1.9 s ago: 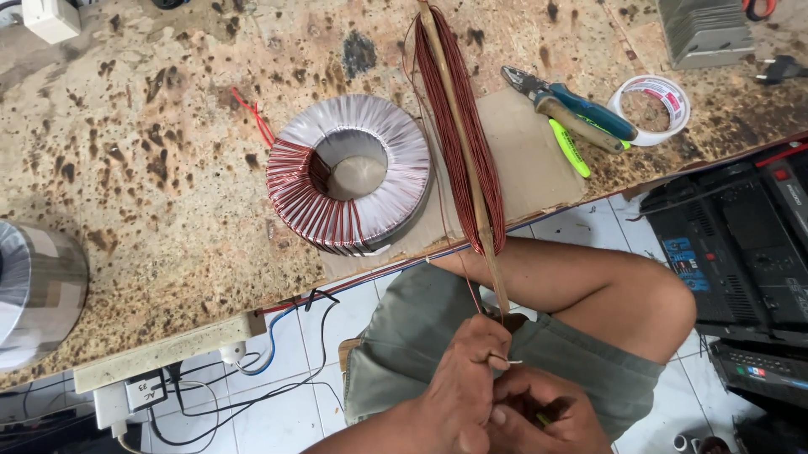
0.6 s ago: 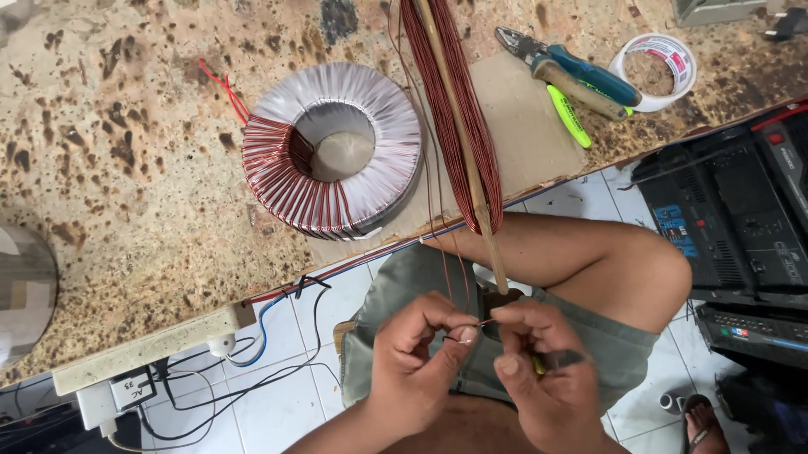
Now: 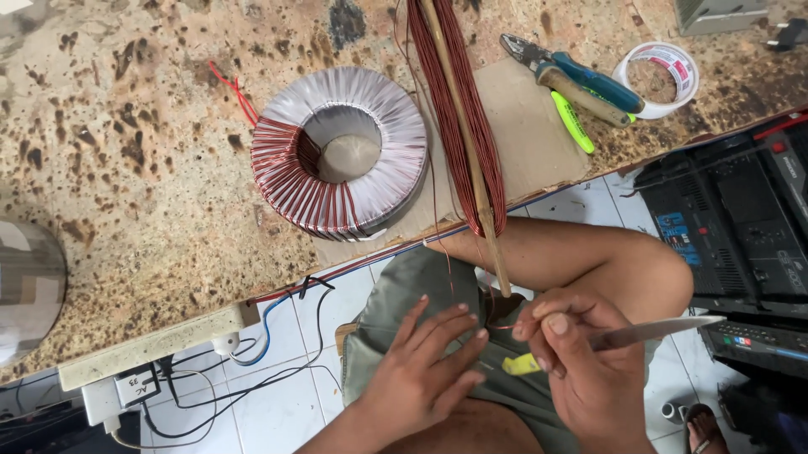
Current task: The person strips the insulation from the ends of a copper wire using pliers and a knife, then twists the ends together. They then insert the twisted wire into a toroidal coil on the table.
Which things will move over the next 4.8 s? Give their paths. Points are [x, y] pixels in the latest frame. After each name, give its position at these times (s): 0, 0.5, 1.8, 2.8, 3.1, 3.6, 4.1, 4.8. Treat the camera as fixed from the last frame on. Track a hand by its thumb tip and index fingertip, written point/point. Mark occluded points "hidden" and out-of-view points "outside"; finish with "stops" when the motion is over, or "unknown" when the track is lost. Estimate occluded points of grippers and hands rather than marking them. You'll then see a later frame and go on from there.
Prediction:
knife with yellow handle: [583, 344] [597, 358] [615, 343] [611, 347] [551, 321] [505, 254] [475, 265] [648, 233]
loose copper wire ends: [505, 328] [523, 336] [456, 295] [499, 324] [495, 298] [463, 234] [455, 242] [452, 282]
left hand: [477, 374]/[482, 338] [502, 347]/[530, 337] [450, 303]/[468, 315] [491, 326]/[492, 326] [483, 305]/[498, 314] [437, 245]/[451, 277] [429, 251]/[447, 278] [441, 284]/[461, 309]
right hand: [555, 319]/[542, 316] [566, 332]/[557, 327] [618, 330]/[602, 310] [612, 328]/[582, 291] [540, 326]/[520, 285] [505, 233]/[475, 209] [478, 255]/[463, 270] [646, 213]/[619, 173]

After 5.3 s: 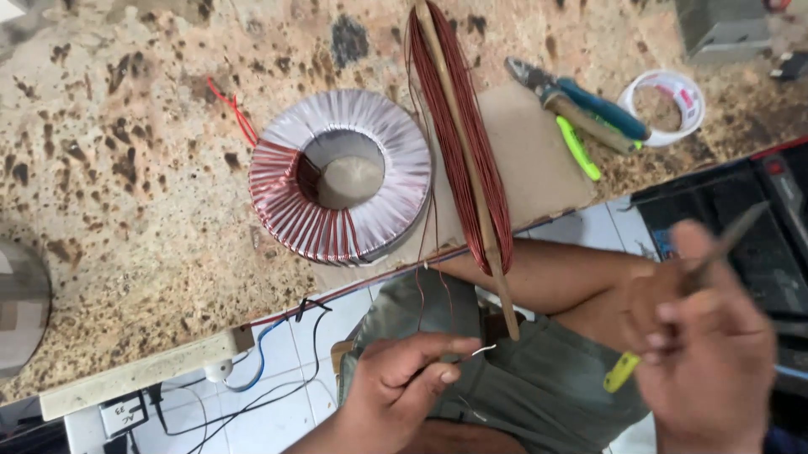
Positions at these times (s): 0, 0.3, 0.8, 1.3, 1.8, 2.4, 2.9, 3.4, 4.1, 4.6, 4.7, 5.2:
knife with yellow handle: [682, 290] [585, 391] [599, 439] [601, 421] [616, 389] [626, 386] [563, 428] [529, 370] [457, 268] [536, 90] [540, 98] [557, 131]
loose copper wire ends: [470, 354] [493, 396] [490, 415] [491, 422] [499, 420] [507, 422] [487, 373] [405, 322] [414, 268] [377, 257] [367, 247] [395, 262]
left hand: [453, 367]/[469, 357] [469, 391]/[495, 393] [444, 392]/[480, 393] [457, 386]/[487, 403] [459, 383]/[492, 399] [476, 391]/[495, 394] [473, 366]/[477, 377] [408, 323]/[418, 344] [408, 287]/[412, 300] [375, 271]/[366, 300] [364, 261]/[356, 293] [385, 277]/[372, 310]
right hand: [690, 305]/[678, 242] [555, 386]/[532, 368] outside outside outside/[578, 444] outside [526, 445]/outside [535, 378]/[516, 318] [434, 282]/[388, 257] [522, 95]/[489, 68] [468, 204]/[440, 186] [540, 135]/[537, 163]

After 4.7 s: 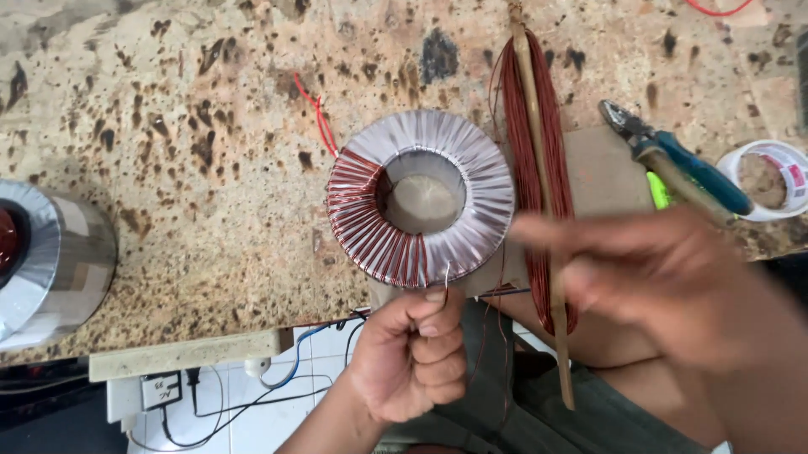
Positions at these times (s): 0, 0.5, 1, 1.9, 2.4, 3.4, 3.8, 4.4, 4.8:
knife with yellow handle: [690, 185] [691, 217] [565, 331] [595, 394] [514, 330] [630, 299] outside outside outside
loose copper wire ends: [446, 288] [464, 301] [474, 286] [493, 328] [448, 278] [488, 313] outside outside outside
left hand: [441, 303]/[427, 333] [458, 322]/[438, 352] [462, 319]/[442, 350] [486, 361]/[458, 396] [441, 314]/[433, 351] [467, 340]/[467, 381] outside outside outside
right hand: [578, 276]/[546, 248] [668, 216]/[662, 246] [532, 285]/[513, 270] [562, 346]/[525, 316] [483, 327]/[445, 294] [631, 272]/[588, 247] outside outside outside

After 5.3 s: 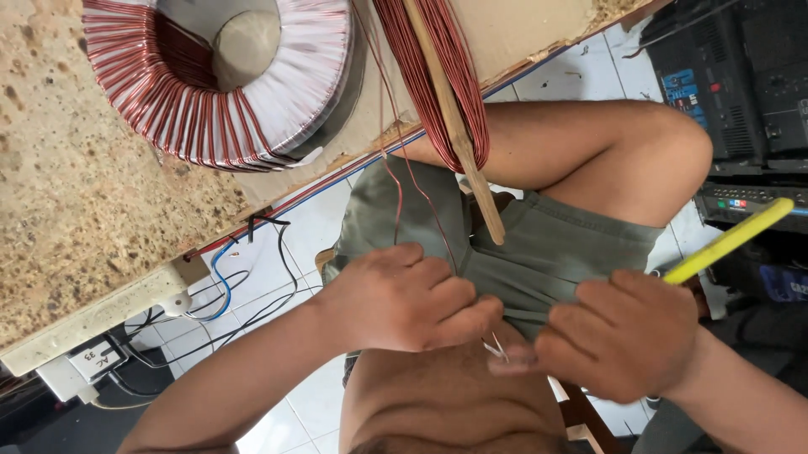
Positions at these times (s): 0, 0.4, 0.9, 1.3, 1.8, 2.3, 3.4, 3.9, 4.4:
toroidal coil partly wound with copper: [221, 40] [221, 40] [221, 40] [221, 40] [221, 40] [236, 50] outside outside outside
knife with yellow handle: [638, 296] [645, 285] [652, 278] outside outside stops
loose copper wire ends: [491, 343] [504, 344] [490, 367] [401, 401] [377, 171] stops
left hand: [488, 296]/[476, 307] [488, 295]/[476, 305] [482, 303]/[499, 300] [440, 325]/[469, 289] [276, 176]/[175, 98] [309, 185]/[256, 108] outside outside unknown
right hand: [497, 374]/[574, 353] [493, 379]/[578, 337] [574, 401]/[571, 333] outside outside [408, 338]/[396, 292] [253, 94]/outside outside outside

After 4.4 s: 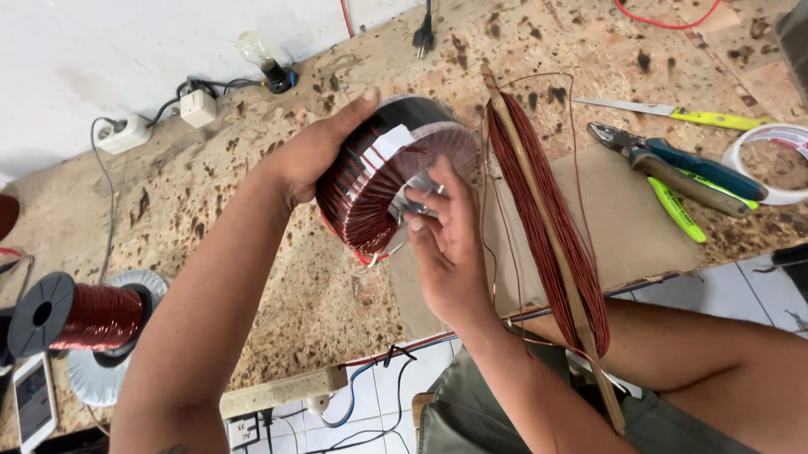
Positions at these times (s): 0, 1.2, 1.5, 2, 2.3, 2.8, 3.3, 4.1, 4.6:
toroidal coil partly wound with copper: [394, 174] [394, 172] [394, 172] [392, 169] [393, 168] [417, 191] [441, 241] stops
left hand: [401, 82]/[410, 136] [342, 73]/[351, 99] [324, 199]/[321, 157] [389, 230]/[359, 170] [374, 228]/[344, 176] [410, 263]/[378, 191] [410, 310]/[406, 233] [410, 319]/[405, 247] [416, 312]/[413, 245]
right hand: [416, 221]/[442, 161] [403, 215]/[404, 225] [410, 213]/[402, 221] [421, 216]/[407, 217] [400, 218]/[402, 211] [421, 235]/[414, 239] [436, 327]/[424, 324] [480, 315]/[482, 284] [528, 301]/[523, 296]

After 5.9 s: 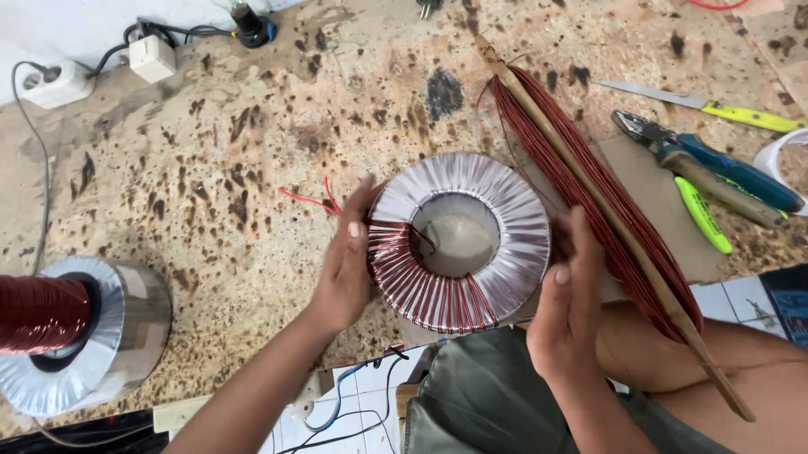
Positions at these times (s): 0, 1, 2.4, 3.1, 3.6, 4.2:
toroidal coil partly wound with copper: [458, 241] [476, 254] [484, 249] [493, 233] stops
neon green handled cutters: [703, 207] [703, 207] [703, 207] [703, 207] [702, 176] outside
left hand: [356, 229]/[368, 181] [398, 309]/[382, 262] [422, 307]/[447, 282] [473, 299]/[510, 288] [444, 382]/[480, 352] [458, 389]/[497, 354]
right hand: [563, 274]/[579, 214] [508, 226]/[505, 213] [586, 265]/[587, 214] [743, 233]/[718, 209] [718, 213]/[705, 163] outside

